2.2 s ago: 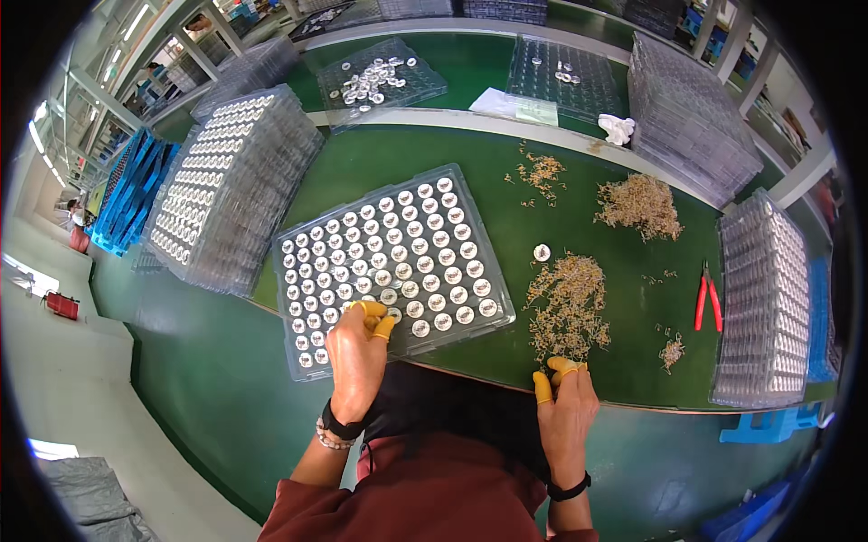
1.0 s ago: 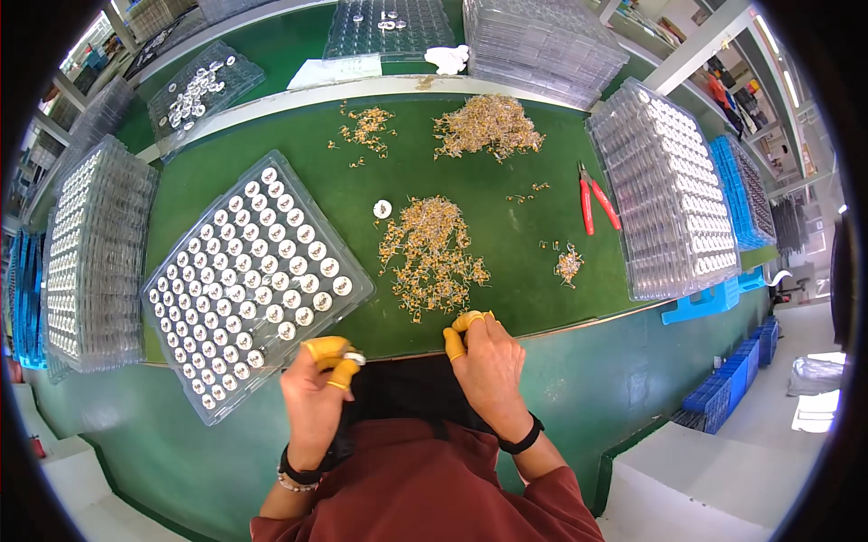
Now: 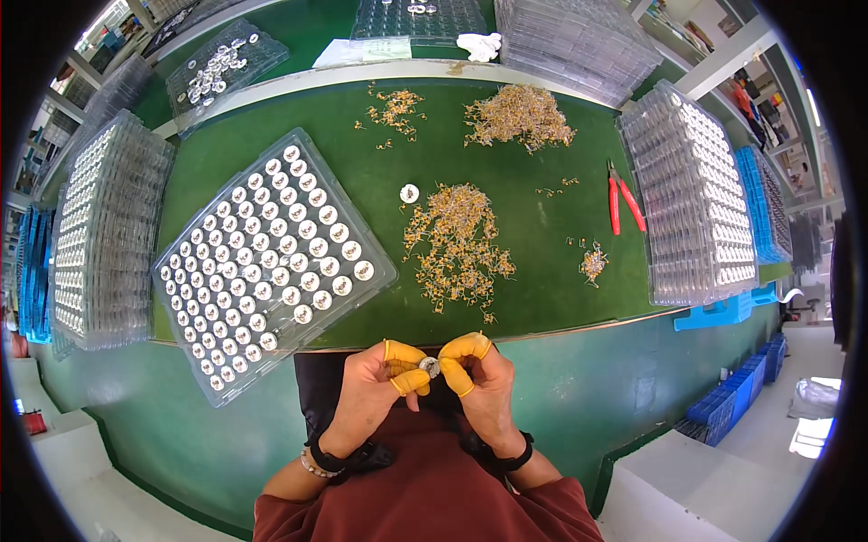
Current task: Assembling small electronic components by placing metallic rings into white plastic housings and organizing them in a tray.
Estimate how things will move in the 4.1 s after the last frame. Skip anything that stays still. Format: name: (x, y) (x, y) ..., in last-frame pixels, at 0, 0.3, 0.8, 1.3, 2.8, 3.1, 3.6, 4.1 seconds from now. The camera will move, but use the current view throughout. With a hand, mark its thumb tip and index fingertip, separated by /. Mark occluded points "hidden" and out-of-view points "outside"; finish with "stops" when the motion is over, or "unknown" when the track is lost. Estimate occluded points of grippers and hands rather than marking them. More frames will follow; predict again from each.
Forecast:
left hand: (423, 371)/(424, 363) (423, 369)/(424, 362) (422, 371)/(423, 362) (425, 374)/(427, 361) (417, 359)/(423, 343) (425, 363)/(428, 349) (429, 375)/(431, 365) (431, 382)/(432, 364)
right hand: (437, 364)/(445, 354) (439, 364)/(448, 357) (437, 364)/(442, 356) (432, 372)/(445, 360) (485, 319)/(501, 312) (483, 343)/(486, 339) (445, 369)/(453, 361) (441, 376)/(444, 366)

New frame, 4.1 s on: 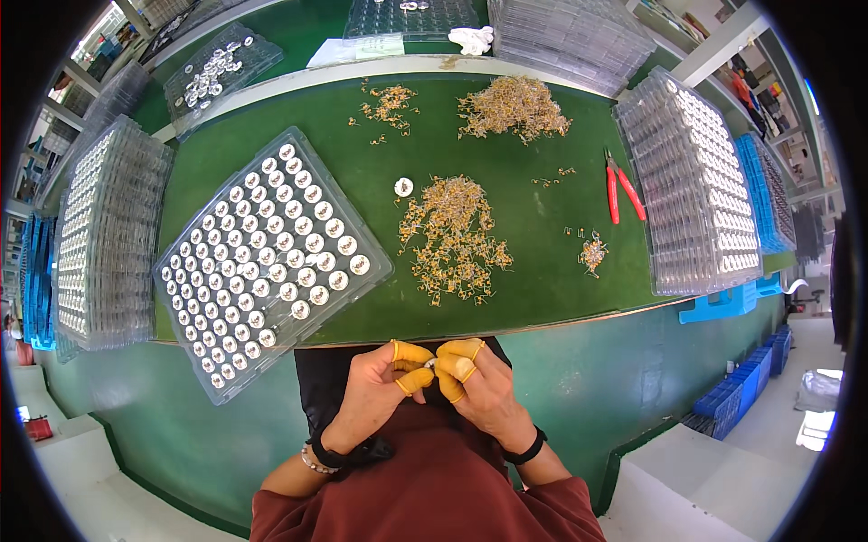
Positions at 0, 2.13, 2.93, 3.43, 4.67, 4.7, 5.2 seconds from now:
round white plastic housing: (431, 363) (278, 337) stops
round white plastic housing: (260, 287) hidden (384, 339) (438, 362) (435, 360) (432, 360) (419, 346)
left hand: (430, 376)/(430, 358) (265, 285)/(255, 279) (377, 342)/(373, 323) (431, 364)/(433, 353) (428, 371)/(429, 351) (427, 371)/(427, 350) (411, 347)/(420, 329)
right hand: (440, 370)/(443, 359) (504, 301)/(512, 294) (502, 308)/(512, 303) (452, 357)/(460, 347) (438, 362)/(451, 351) (437, 362)/(450, 351) (483, 311)/(493, 307)

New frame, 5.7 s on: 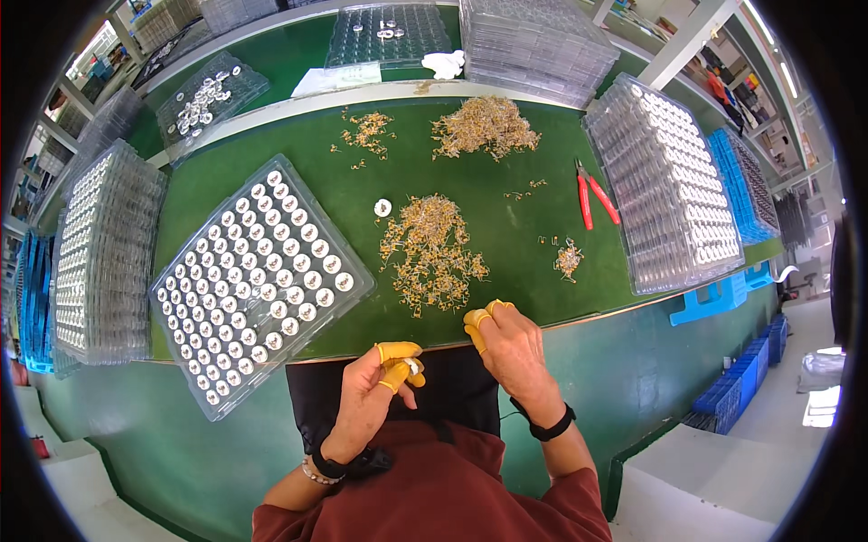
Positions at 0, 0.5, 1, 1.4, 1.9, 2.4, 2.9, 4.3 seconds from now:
round white plastic housing: (412, 366) (417, 371) (420, 372) (429, 374) (428, 376) (422, 379) (410, 377) (262, 324)
left hand: (406, 368)/(416, 349) (414, 373)/(417, 360) (417, 377)/(419, 364) (424, 380)/(425, 366) (423, 381)/(425, 369) (421, 386)/(421, 374) (405, 381)/(403, 368) (230, 299)/(222, 291)
right hand: (477, 327)/(480, 324) (479, 329)/(478, 321) (477, 328)/(484, 324) (454, 360)/(461, 358) (437, 371)/(445, 364) (432, 384)/(434, 373) (419, 378)/(422, 361) (470, 318)/(473, 309)

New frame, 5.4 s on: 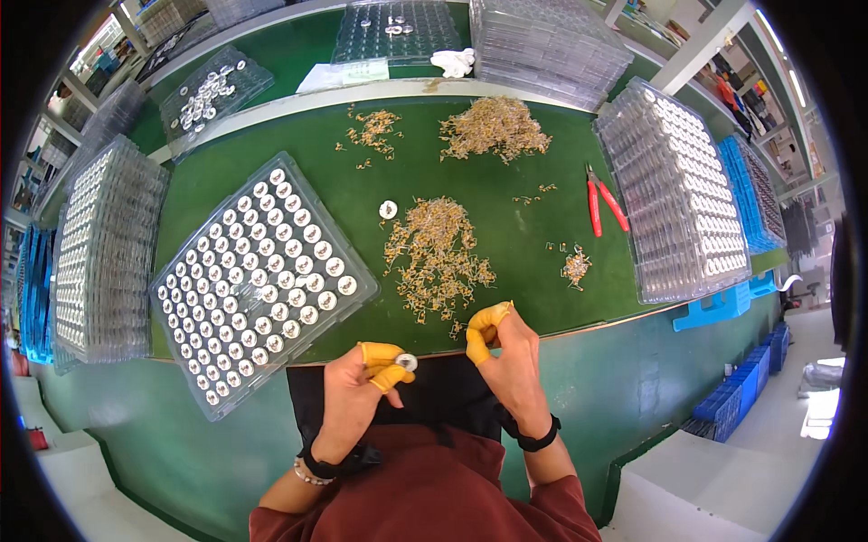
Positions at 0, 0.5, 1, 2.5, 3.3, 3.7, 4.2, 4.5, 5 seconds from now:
round white plastic housing: (406, 362) (421, 375) (416, 374) (409, 364) (413, 370) (418, 371) (425, 375) (436, 381) (433, 382)
left hand: (400, 366)/(401, 353) (415, 380)/(416, 371) (412, 381)/(415, 372) (400, 368)/(410, 353) (409, 373)/(413, 360) (413, 374)/(416, 358) (420, 378)/(422, 363) (431, 385)/(432, 372) (430, 387)/(431, 377)
right hand: (470, 332)/(476, 327) (431, 371)/(436, 359) (428, 377)/(430, 369) (459, 333)/(469, 318) (498, 319)/(507, 307) (488, 312)/(497, 309) (488, 330)/(493, 325) (451, 370)/(455, 363) (441, 376)/(450, 367)

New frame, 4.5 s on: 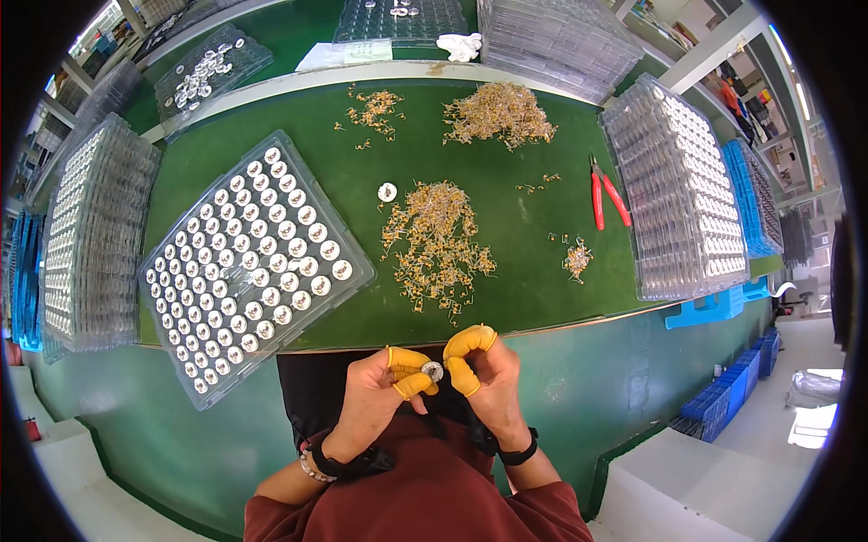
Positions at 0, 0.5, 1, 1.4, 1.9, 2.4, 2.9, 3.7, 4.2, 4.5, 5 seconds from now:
round white plastic housing: (433, 371) (429, 372) (426, 373) (422, 375) (420, 373) (277, 324) (239, 296) stops
round white plastic housing: (225, 257) (225, 257) (225, 257) (225, 257) (225, 257) (225, 257) (225, 257) (237, 275) (244, 285) (398, 359) (418, 370)
left hand: (427, 375)/(429, 362) (427, 377)/(427, 368) (423, 379)/(425, 366) (422, 381)/(419, 371) (418, 379)/(418, 364) (282, 322)/(273, 313) (242, 292)/(236, 285) (224, 260)/(216, 252) (238, 289)/(230, 281) (397, 361)/(390, 346) (414, 375)/(412, 362)
right hand: (448, 360)/(452, 354) (438, 367)/(447, 358) (434, 374)/(442, 367) (429, 378)/(441, 363) (450, 367)/(455, 356) (468, 324)/(475, 319) (475, 317)/(484, 314) (489, 301)/(496, 294) (478, 307)/(494, 306) (459, 340)/(464, 333) (433, 366)/(437, 358)

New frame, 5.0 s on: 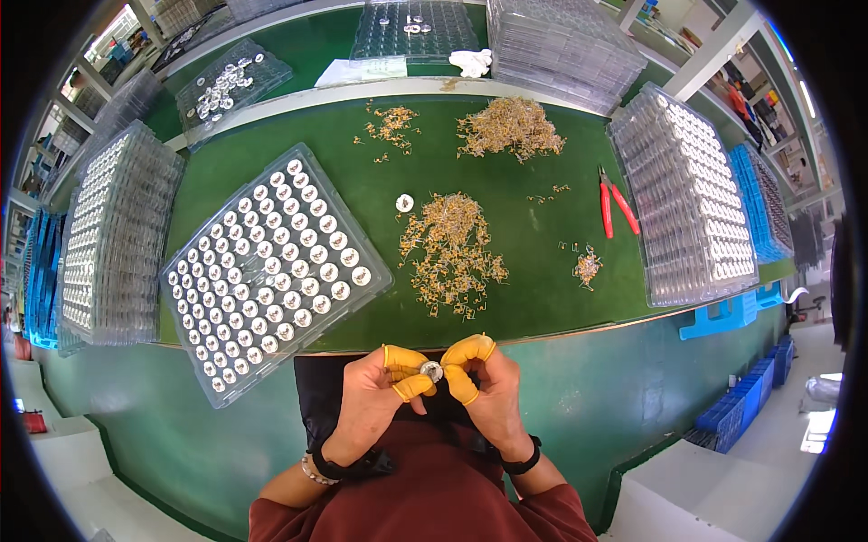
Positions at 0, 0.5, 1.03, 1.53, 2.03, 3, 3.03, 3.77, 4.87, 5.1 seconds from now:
round white plastic housing: (431, 371) (427, 369) (420, 366) (420, 353) (427, 359) (438, 375) (438, 376) (393, 361) (267, 278) (267, 278)
left hand: (427, 377)/(427, 364) (424, 377)/(424, 365) (419, 375)/(420, 353) (412, 355)/(423, 337) (421, 363)/(432, 344) (435, 381)/(436, 370) (434, 381)/(436, 370) (387, 361)/(386, 352) (246, 268)/(245, 262) (249, 247)/(242, 241)
right hand: (447, 370)/(451, 361) (440, 370)/(443, 366) (433, 372)/(444, 355) (489, 314)/(493, 306) (499, 319)/(502, 316) (448, 372)/(456, 364) (448, 373)/(455, 365) (467, 334)/(473, 322) (479, 317)/(488, 313) (488, 321)/(497, 319)

